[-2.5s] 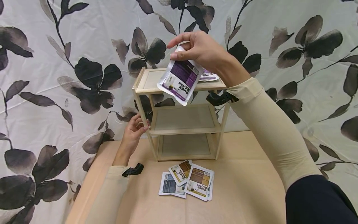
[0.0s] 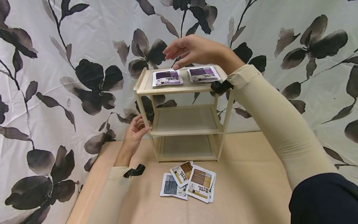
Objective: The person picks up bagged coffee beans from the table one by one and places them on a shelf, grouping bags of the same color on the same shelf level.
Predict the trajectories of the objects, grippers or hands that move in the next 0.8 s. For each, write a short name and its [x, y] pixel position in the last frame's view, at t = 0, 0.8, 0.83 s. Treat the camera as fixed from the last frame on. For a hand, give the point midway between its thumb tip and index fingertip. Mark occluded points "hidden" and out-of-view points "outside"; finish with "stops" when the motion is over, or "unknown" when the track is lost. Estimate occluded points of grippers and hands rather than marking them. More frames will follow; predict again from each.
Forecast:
right hand: [173, 61] [182, 72] [182, 72]

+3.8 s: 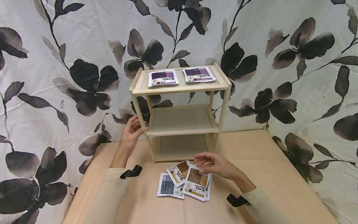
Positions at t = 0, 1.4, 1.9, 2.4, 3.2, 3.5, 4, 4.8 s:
right hand: [202, 165] [207, 176] [207, 175] [204, 178] [202, 181] [201, 181] [201, 182] [203, 175]

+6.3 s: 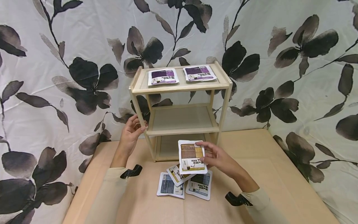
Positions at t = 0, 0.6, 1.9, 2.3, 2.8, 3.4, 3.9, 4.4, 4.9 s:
brown and yellow coffee bag: [192, 157] [191, 149] [190, 124] [190, 119] [193, 118] [195, 117] stops
right hand: [203, 152] [202, 144] [201, 121] [199, 117] [202, 116] [205, 116] [206, 115] [205, 119] [204, 130]

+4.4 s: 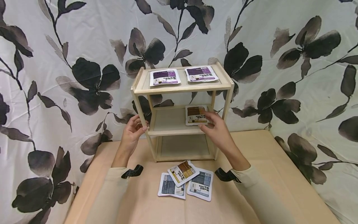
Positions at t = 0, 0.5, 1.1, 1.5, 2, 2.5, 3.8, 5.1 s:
right hand: [205, 119] [204, 129] [198, 144] [196, 153] [194, 164] [197, 166] [197, 172] [202, 170]

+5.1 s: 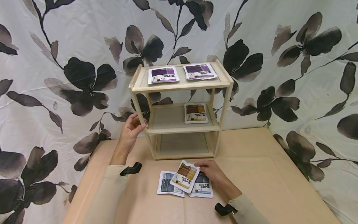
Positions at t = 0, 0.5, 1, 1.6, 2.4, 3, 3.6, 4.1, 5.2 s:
brown and yellow coffee bag: [185, 176] [183, 175] [181, 174] [178, 174] [174, 174] [174, 174] [174, 175] [176, 174] [177, 161]
right hand: [201, 168] [193, 171] [190, 168] [185, 168] [181, 169] [180, 170] [180, 171] [182, 170] [184, 156]

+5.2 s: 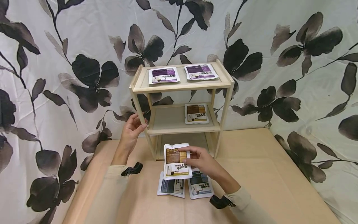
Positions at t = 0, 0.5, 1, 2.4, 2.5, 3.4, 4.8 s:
brown and yellow coffee bag: [177, 161] [176, 155] [175, 147] [173, 122] [173, 121] [171, 113] [170, 116]
right hand: [185, 156] [184, 149] [185, 140] [183, 115] [183, 114] [181, 106] [184, 120]

